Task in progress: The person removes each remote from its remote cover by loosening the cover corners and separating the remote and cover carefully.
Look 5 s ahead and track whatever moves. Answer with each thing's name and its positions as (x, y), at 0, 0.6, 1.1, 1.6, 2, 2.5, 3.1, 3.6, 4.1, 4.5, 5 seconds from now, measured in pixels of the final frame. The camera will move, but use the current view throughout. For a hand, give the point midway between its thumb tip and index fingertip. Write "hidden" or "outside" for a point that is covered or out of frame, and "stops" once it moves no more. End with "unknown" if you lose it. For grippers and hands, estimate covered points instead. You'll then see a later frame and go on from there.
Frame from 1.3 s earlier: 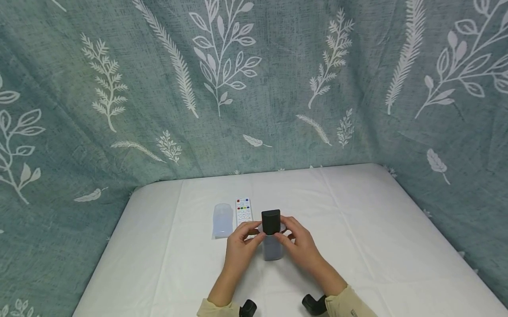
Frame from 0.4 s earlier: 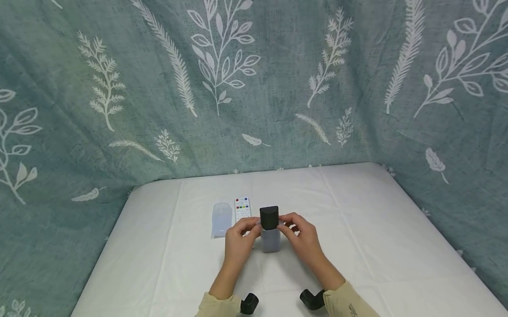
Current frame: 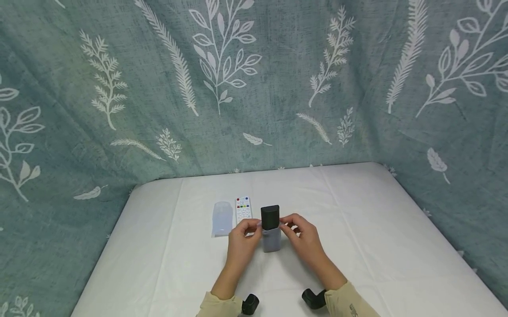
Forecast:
black remote control: (271, 227) (271, 228) (272, 230) (271, 228) (271, 228) (271, 229) (272, 230) (272, 230) (273, 229) (273, 225) (278, 218)
left hand: (268, 223) (268, 228) (268, 233) (267, 233) (268, 234) (267, 236) (268, 234) (269, 234) (272, 236) (274, 233) (276, 228)
right hand: (284, 222) (286, 225) (288, 230) (287, 231) (289, 236) (288, 237) (288, 239) (288, 239) (288, 238) (288, 235) (286, 230)

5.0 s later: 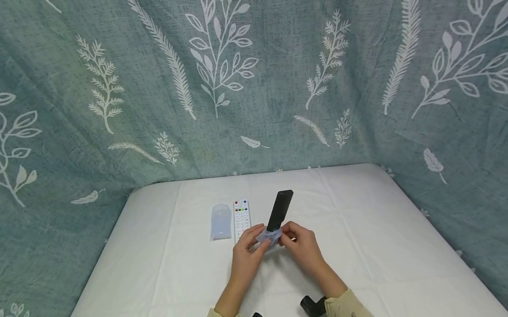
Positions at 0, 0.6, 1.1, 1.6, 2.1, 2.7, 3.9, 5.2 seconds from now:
translucent silicone remote cover: (268, 239) (261, 235) (255, 230) (251, 225) (253, 224) (252, 227) (251, 228) (246, 228)
left hand: (274, 230) (269, 229) (264, 225) (256, 223) (258, 219) (252, 217) (247, 217) (242, 217)
right hand: (284, 232) (282, 225) (294, 203) (293, 208) (298, 209) (297, 212) (295, 217) (295, 217)

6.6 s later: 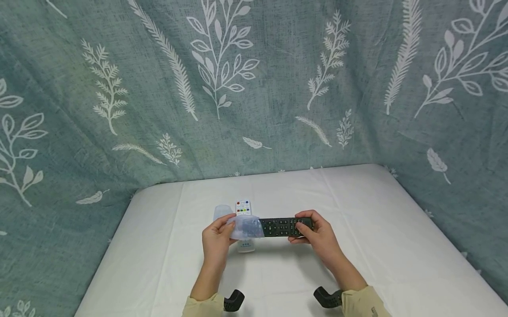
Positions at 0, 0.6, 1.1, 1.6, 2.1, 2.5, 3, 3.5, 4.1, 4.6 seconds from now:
black remote control: (276, 227) (278, 227) (278, 228) (280, 226) (281, 227) (282, 228) (282, 228) (283, 229) (282, 230) (315, 214)
translucent silicone remote cover: (246, 227) (244, 228) (243, 228) (242, 226) (241, 228) (240, 229) (240, 228) (240, 228) (237, 231) (210, 225)
left hand: (242, 216) (241, 217) (239, 217) (239, 217) (239, 217) (238, 218) (237, 217) (237, 218) (235, 220) (207, 217)
right hand: (300, 217) (301, 218) (300, 218) (302, 218) (304, 219) (304, 220) (305, 220) (306, 220) (305, 221) (334, 211)

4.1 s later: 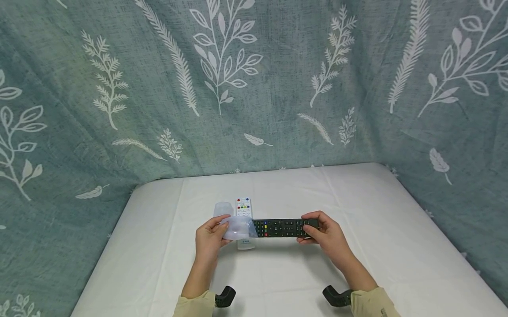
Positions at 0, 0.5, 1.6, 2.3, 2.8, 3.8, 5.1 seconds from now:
black remote control: (283, 228) (317, 212) (309, 218) (305, 221) (304, 223) (302, 227) hidden
translucent silicone remote cover: (238, 228) (211, 222) (249, 229) (270, 225) (276, 227) (273, 226) hidden
left hand: (236, 217) (208, 214) (245, 218) (269, 212) (278, 212) (278, 214) unknown
right hand: (306, 220) (335, 210) (327, 216) (320, 226) (316, 232) (312, 237) unknown

